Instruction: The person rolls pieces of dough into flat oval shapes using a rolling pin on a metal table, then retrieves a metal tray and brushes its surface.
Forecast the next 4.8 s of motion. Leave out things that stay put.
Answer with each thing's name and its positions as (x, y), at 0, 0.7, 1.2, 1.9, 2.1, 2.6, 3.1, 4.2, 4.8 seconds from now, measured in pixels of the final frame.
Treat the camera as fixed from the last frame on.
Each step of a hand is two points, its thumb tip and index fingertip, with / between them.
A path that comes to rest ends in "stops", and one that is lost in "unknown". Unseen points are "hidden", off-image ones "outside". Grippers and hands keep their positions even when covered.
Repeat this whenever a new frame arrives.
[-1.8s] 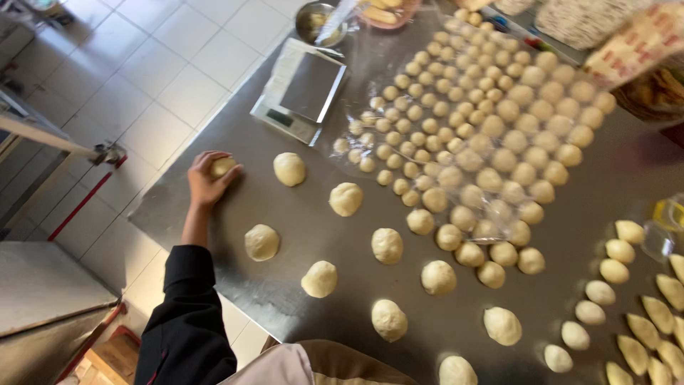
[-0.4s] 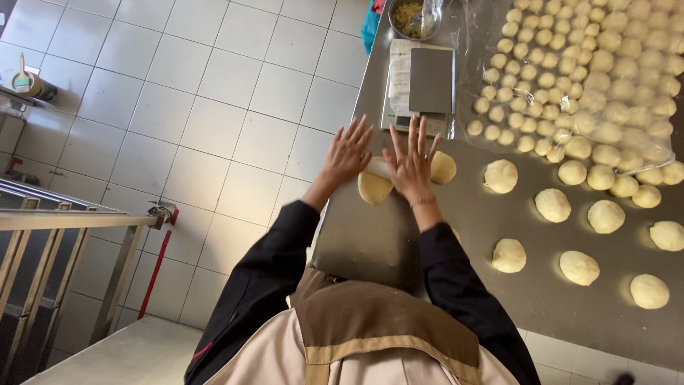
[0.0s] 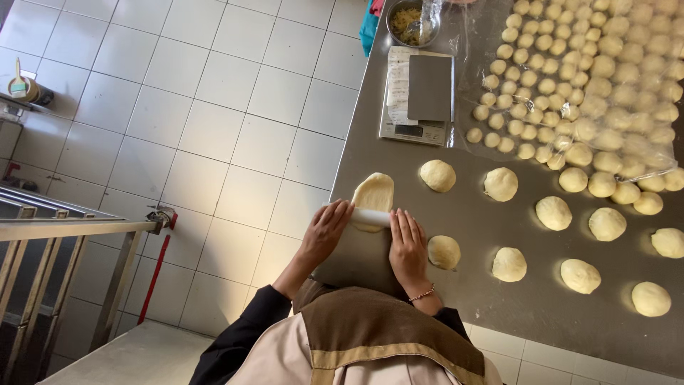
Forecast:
white rolling pin: (370, 217) (372, 171) (367, 212) (371, 203) (372, 202) (367, 241) (377, 171) (580, 280) (453, 276)
pale dough piece: (444, 252) (444, 252) (444, 252) (444, 252) (444, 252) (444, 252) (444, 252) (451, 255) (435, 291)
left hand: (341, 219)/(349, 202) (371, 129)/(366, 103) (355, 211)/(350, 180) (344, 205)/(349, 185) (371, 155)/(363, 130) (344, 238)/(355, 220) (378, 161)/(373, 128) (460, 275)/(462, 234) (435, 301)/(410, 261)
right hand: (394, 229)/(393, 210) (391, 139)/(401, 115) (377, 223)/(391, 198) (400, 214)/(394, 200) (396, 167)/(405, 144) (386, 251)/(388, 232) (389, 147)/(402, 121) (622, 283)/(564, 283) (465, 270)/(463, 283)

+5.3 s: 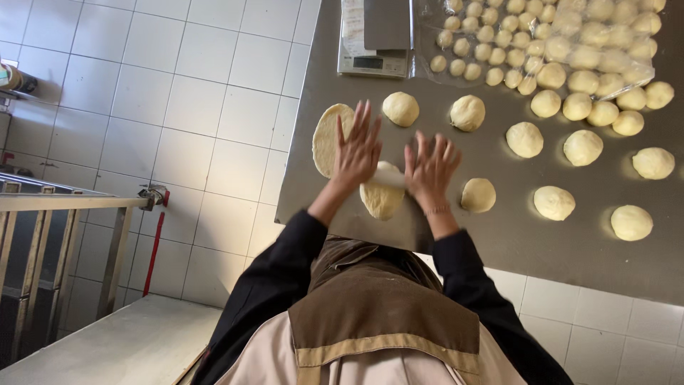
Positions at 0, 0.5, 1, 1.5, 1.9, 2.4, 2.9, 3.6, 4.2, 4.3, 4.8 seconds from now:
white rolling pin: (392, 179) (394, 175) (381, 217) (380, 216) (389, 170) (377, 231) (392, 196) (479, 145) (413, 127) (406, 132) (407, 96)
pale dough piece: (383, 192) (381, 203) stops
pale dough piece: (401, 109) (401, 109) (401, 109) (401, 109) (401, 109) (401, 109) (401, 109) (404, 109) (404, 129) (402, 130) (401, 119)
left hand: (380, 140)/(379, 112) (384, 159)/(388, 129) (375, 210)/(360, 178) (363, 223)/(359, 197) (385, 132)/(373, 101) (345, 246)/(348, 224) (387, 196)/(383, 160) (412, 120)/(400, 88) (378, 108)/(368, 77) (394, 120)/(392, 88) (403, 60)/(396, 27)
right hand: (408, 147)/(420, 132) (401, 162)/(409, 176) (387, 213)/(398, 188) (390, 232)/(401, 205) (406, 132)/(422, 106) (401, 248)/(398, 230) (395, 194)/(411, 192) (500, 145)/(463, 177) (413, 143)/(429, 126) (401, 139)/(417, 120) (421, 61)/(430, 34)

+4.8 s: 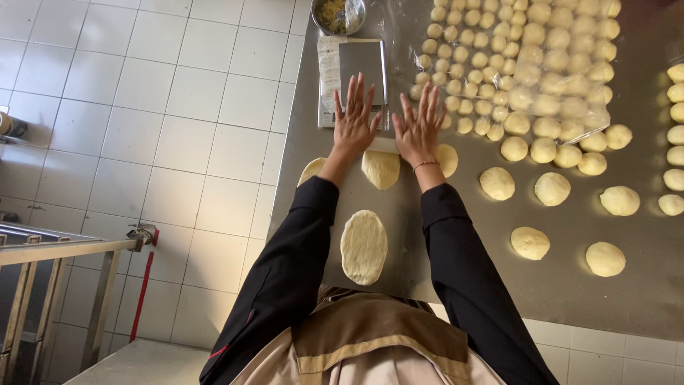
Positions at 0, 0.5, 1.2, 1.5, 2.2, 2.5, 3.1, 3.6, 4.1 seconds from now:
white rolling pin: (385, 144) (380, 187) (381, 164) (382, 140) (379, 153) (379, 177) (381, 199) (381, 201) (384, 159)
pale dough piece: (381, 166) (380, 173) (380, 171) (381, 168) (380, 169) (379, 177) (379, 174) (380, 177) (381, 182)
left hand: (379, 113)/(371, 84) (358, 192)/(357, 169) (374, 152)/(362, 123) (372, 104)/(364, 71) (368, 146)/(362, 125) (374, 168)/(366, 143) (374, 192)/(365, 164) (354, 207)/(367, 183) (386, 137)/(380, 109)
right hand: (395, 113)/(403, 89) (404, 198)/(401, 175) (393, 151)/(401, 127) (395, 102)/(404, 78) (388, 142)/(399, 135) (385, 163)/(389, 138) (391, 192)/(393, 168) (406, 214)/(396, 191) (394, 126)/(403, 102)

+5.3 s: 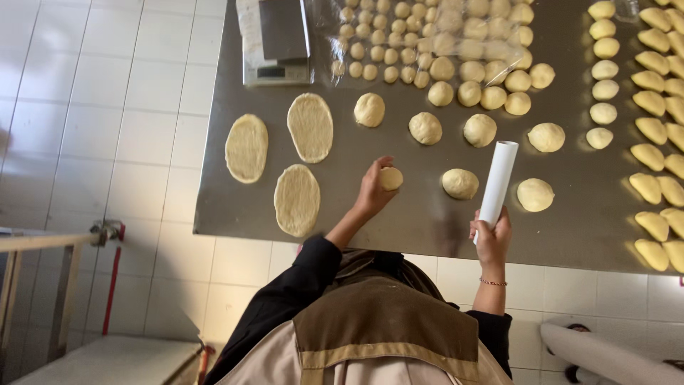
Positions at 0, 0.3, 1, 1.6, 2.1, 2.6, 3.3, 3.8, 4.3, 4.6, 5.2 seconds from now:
white rolling pin: (495, 190) (452, 182) (366, 184) (358, 224) (368, 174) (359, 199) (355, 218) (362, 224) (364, 177) (366, 151) (360, 224)
pale dough piece: (390, 179) (367, 203) (361, 192) (358, 198) (358, 200) (358, 202) (357, 198) (359, 205) (359, 208) (361, 191) (359, 196)
left hand: (398, 190)/(393, 159) (384, 213)/(368, 176) (353, 159)/(345, 132) (328, 229)/(335, 210) (362, 157)/(348, 125) (353, 205)/(334, 174) (347, 210)/(333, 180) (352, 238)/(338, 210) (358, 142)/(346, 114) (351, 144)/(343, 139) (347, 240)/(339, 209)
right hand: (476, 221)/(481, 209) (439, 209)/(444, 205) (376, 157)/(382, 139) (391, 232)/(381, 220) (379, 152)/(384, 126) (370, 200)/(376, 172) (365, 209)/(378, 181) (371, 232)/(384, 206) (382, 142)/(392, 127) (382, 133)/(394, 156) (366, 227)/(378, 197)

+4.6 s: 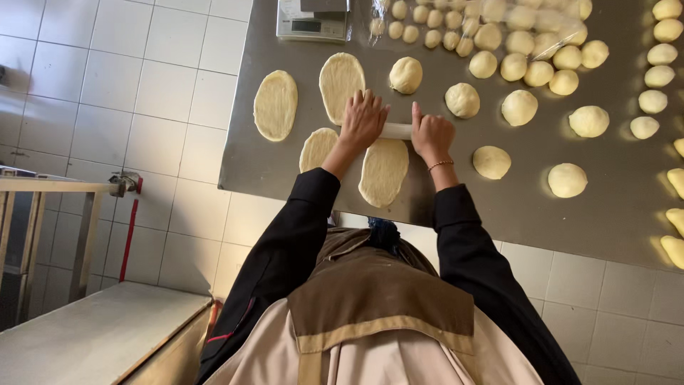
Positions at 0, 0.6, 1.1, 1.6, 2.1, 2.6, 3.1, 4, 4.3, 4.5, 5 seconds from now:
white rolling pin: (395, 132) (385, 203) (407, 118) (401, 81) (397, 126) (476, 131) (400, 94) (402, 65) (398, 96) (395, 108) (402, 61)
pale dough piece: (405, 75) (405, 75) (405, 75) (406, 73) (404, 88) (407, 92) (402, 92) (403, 85) (403, 82) (402, 83) (400, 98)
left hand: (382, 123)/(373, 117) (370, 217)/(366, 186) (374, 116)/(384, 104) (396, 76)/(381, 53) (369, 127)/(374, 114) (407, 81)/(402, 57) (385, 101)/(381, 74) (402, 49)/(390, 12) (381, 107)/(376, 77) (369, 111)/(374, 92) (370, 64)/(377, 45)
right hand: (414, 114)/(423, 139) (390, 206)/(406, 178) (428, 129)/(434, 111) (411, 69)/(426, 54) (424, 127)/(421, 112) (457, 157)/(468, 156) (395, 107)/(408, 92) (413, 36)/(434, 6) (410, 105)/(424, 81) (426, 122)/(419, 96) (434, 62)/(427, 50)

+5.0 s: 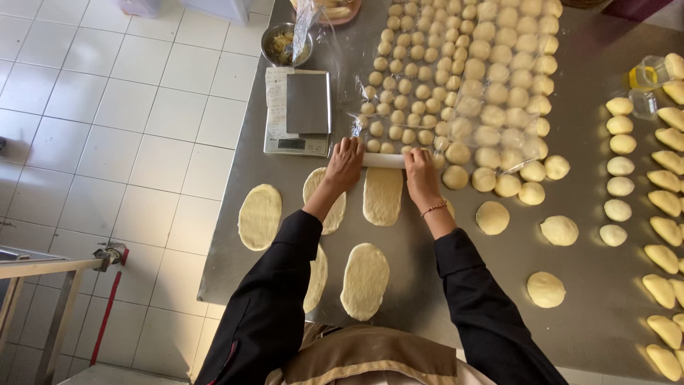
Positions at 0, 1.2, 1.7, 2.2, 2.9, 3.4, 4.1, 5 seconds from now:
white rolling pin: (384, 160) (381, 200) (377, 235) (385, 171) (395, 157) (538, 328) (508, 312) (440, 288)
pale dough piece: (474, 267) (474, 267) (474, 267) (474, 267) (474, 271) (474, 273) (443, 311) (433, 287)
left hand: (353, 160)/(360, 144) (378, 180)/(368, 148) (354, 239)/(364, 219) (383, 151)/(376, 123) (408, 235)/(394, 200) (477, 300)/(480, 246) (458, 336)/(447, 290) (430, 276)/(421, 245)
right hand: (415, 164)/(407, 153) (394, 166)/(405, 141) (391, 248)/(393, 225) (395, 140)/(409, 115) (415, 139)/(423, 162) (569, 348)/(517, 344) (524, 331)/(507, 337) (456, 281)/(472, 260)

